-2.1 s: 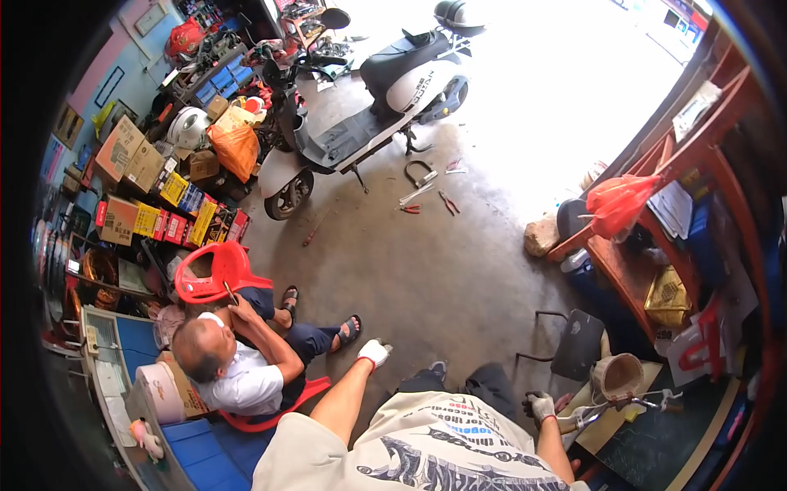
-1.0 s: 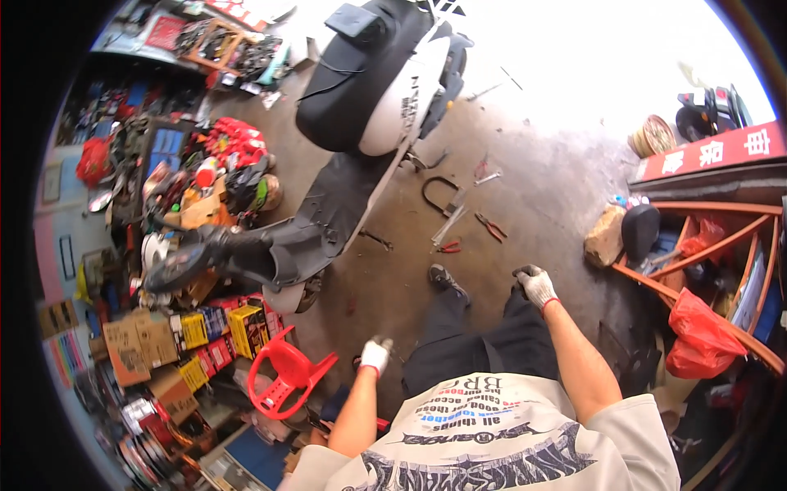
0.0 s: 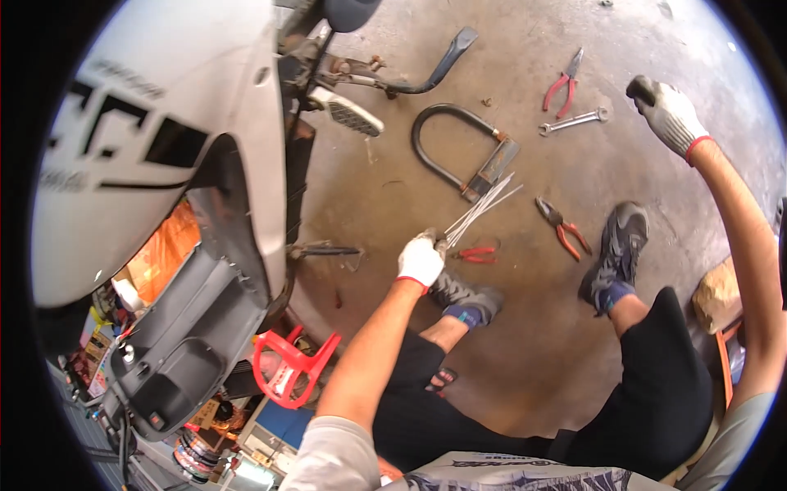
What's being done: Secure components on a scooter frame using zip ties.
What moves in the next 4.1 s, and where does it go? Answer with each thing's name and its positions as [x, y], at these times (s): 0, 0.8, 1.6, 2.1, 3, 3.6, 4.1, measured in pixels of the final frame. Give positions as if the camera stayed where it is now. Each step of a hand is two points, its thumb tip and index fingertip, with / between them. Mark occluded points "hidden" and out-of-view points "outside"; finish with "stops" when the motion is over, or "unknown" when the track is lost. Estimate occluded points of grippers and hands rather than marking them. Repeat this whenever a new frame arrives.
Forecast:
white zip tie: hidden [488, 205] [454, 240] [469, 195] [464, 176] [463, 178] [452, 171]
left hand: [443, 241]/[439, 237] [474, 221]/[465, 220] [443, 231]/[437, 235] [450, 190]/[448, 192] [258, 230]/[277, 203] [250, 234]/[272, 212] [256, 234]/[275, 213]
right hand: [640, 100]/[637, 95] [571, 30]/[562, 21] [568, 36]/[557, 26] [538, 90]/[525, 79] [498, 182]/[481, 173] [496, 182]/[481, 176] [485, 177]/[465, 168]

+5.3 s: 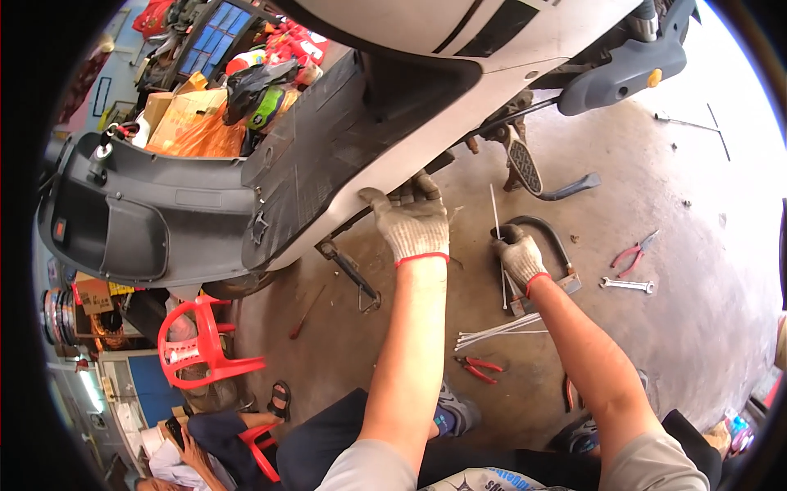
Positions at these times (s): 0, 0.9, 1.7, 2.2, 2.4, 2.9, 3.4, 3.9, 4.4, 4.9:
left hand: [355, 189]/[386, 171] [351, 195]/[385, 169] [352, 196]/[386, 172] [351, 193]/[383, 171] [349, 193]/[382, 171] [346, 198]/[387, 172] [352, 188]/[382, 175] [390, 192]/[407, 190] [462, 194]/[465, 187] [487, 209]/[490, 203]
right hand: [493, 240]/[495, 231] [438, 157]/[421, 144] [436, 156]/[422, 147] [438, 152]/[426, 151] [434, 151]/[424, 150] [441, 155]/[431, 149] [495, 276]/[489, 268] [512, 257]/[511, 252] [498, 258]/[494, 256] [501, 262]/[492, 263]

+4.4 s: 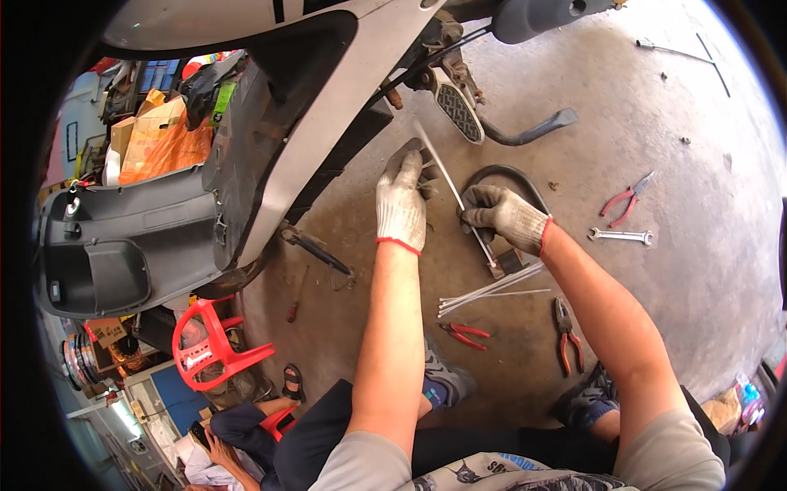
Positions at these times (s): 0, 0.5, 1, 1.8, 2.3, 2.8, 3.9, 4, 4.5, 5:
white zip tie: [457, 199] [456, 204] [427, 159] hidden hidden hidden hidden hidden hidden hidden
left hand: [409, 152]/[415, 143] [440, 164]/[445, 156] [413, 155]/[413, 152] [252, 170]/[300, 162] [260, 170]/[300, 175] [261, 173]/[303, 174] [260, 175]/[304, 170] [260, 174]/[304, 169] [257, 176]/[304, 178] [265, 165]/[305, 165]
right hand: [464, 217]/[461, 214] [466, 221]/[459, 223] [447, 172]/[437, 166] [412, 139]/[399, 116] [393, 120]/[385, 99] [348, 126]/[345, 121] [359, 106]/[355, 105] [357, 109]/[355, 107] [358, 125]/[361, 109] [362, 128]/[363, 103]

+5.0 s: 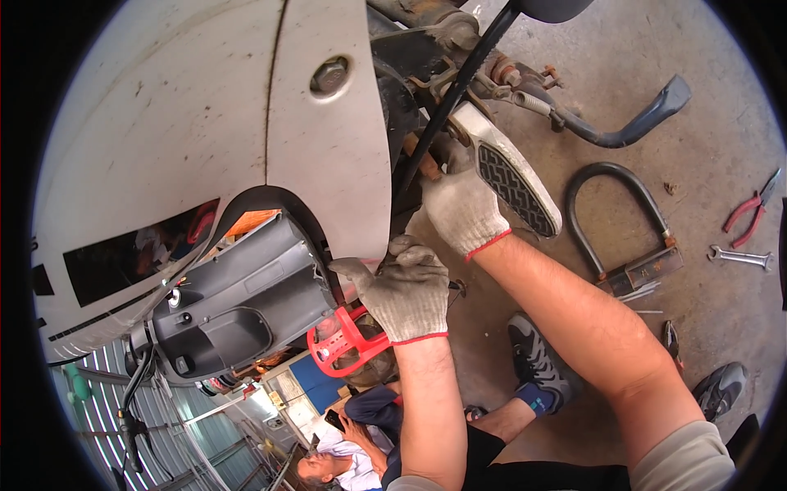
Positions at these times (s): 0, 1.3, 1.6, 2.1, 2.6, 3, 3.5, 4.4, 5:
left hand: [324, 262]/[368, 239] [335, 257]/[377, 231] [432, 220]/[420, 199] [419, 162]/[429, 135] [417, 152]/[437, 123] [411, 152]/[430, 124] [429, 151]/[434, 124] [364, 235]/[387, 210] [354, 240]/[383, 209]
right hand: [417, 173]/[407, 137] [410, 167]/[403, 136] [414, 159]/[408, 135] [422, 142]/[416, 115] [413, 174]/[418, 141] [417, 167]/[411, 130] [431, 167]/[423, 146] [408, 166]/[398, 141] [412, 148]/[403, 130]

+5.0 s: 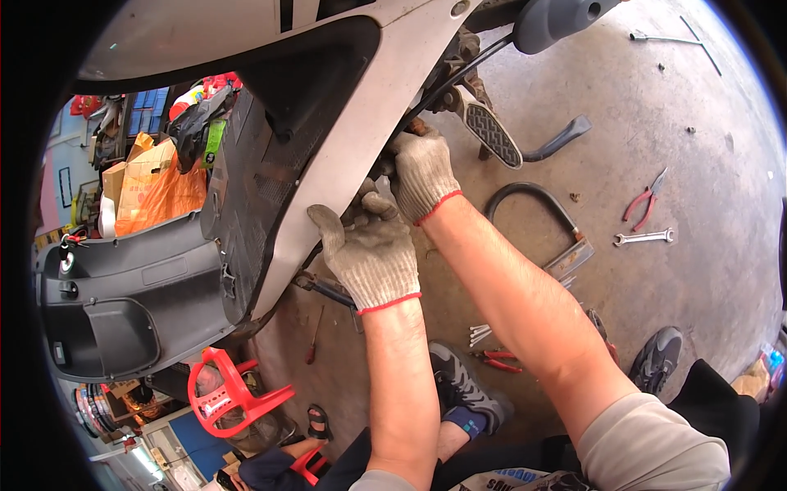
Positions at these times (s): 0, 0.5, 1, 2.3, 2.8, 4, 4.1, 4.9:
left hand: [305, 207]/[340, 185] [307, 207]/[337, 186] [306, 206]/[336, 185] [311, 202]/[332, 176] [325, 202]/[340, 182] [360, 188]/[347, 172] [361, 188]/[348, 173] [363, 179]/[354, 172]
right hand: [380, 137]/[375, 123] [384, 147]/[377, 133] [384, 146]/[376, 123] [367, 181]/[362, 171] [369, 175]/[365, 175] [375, 180]/[369, 178] [373, 177]/[369, 174] [379, 166]/[364, 167]

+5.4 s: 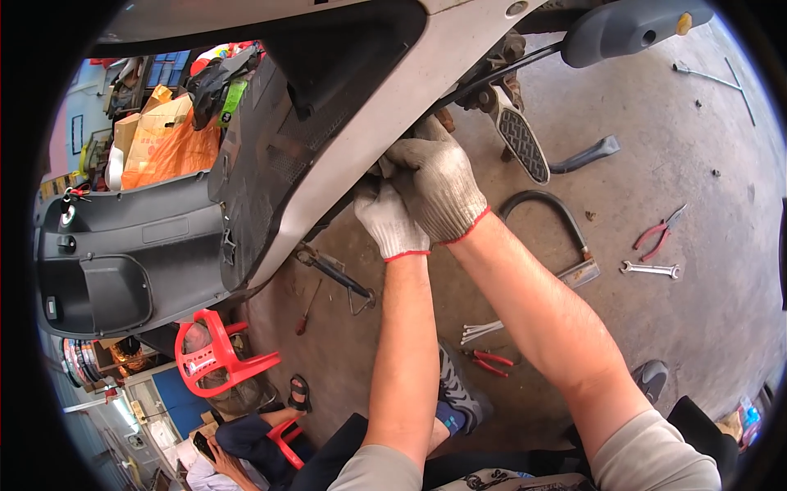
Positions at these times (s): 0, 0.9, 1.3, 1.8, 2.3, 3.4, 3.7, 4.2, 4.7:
white zip tie: hidden hidden hidden hidden hidden [441, 159] [437, 180] [448, 216] [418, 193]
left hand: [374, 167]/[377, 151] [386, 161]/[378, 148] [384, 160]/[381, 149] [378, 157]/[376, 146] [380, 157]/[377, 143] [451, 221]/[448, 209] [315, 208]/[344, 185] [285, 188]/[325, 177] [289, 192]/[327, 186]
right hand: [387, 147]/[383, 118] [430, 154]/[427, 107] [428, 163]/[427, 111] [426, 164]/[424, 110] [414, 153]/[422, 111] [458, 191]/[457, 186] [476, 218]/[467, 214] [486, 267]/[477, 243] [474, 241]/[467, 222]

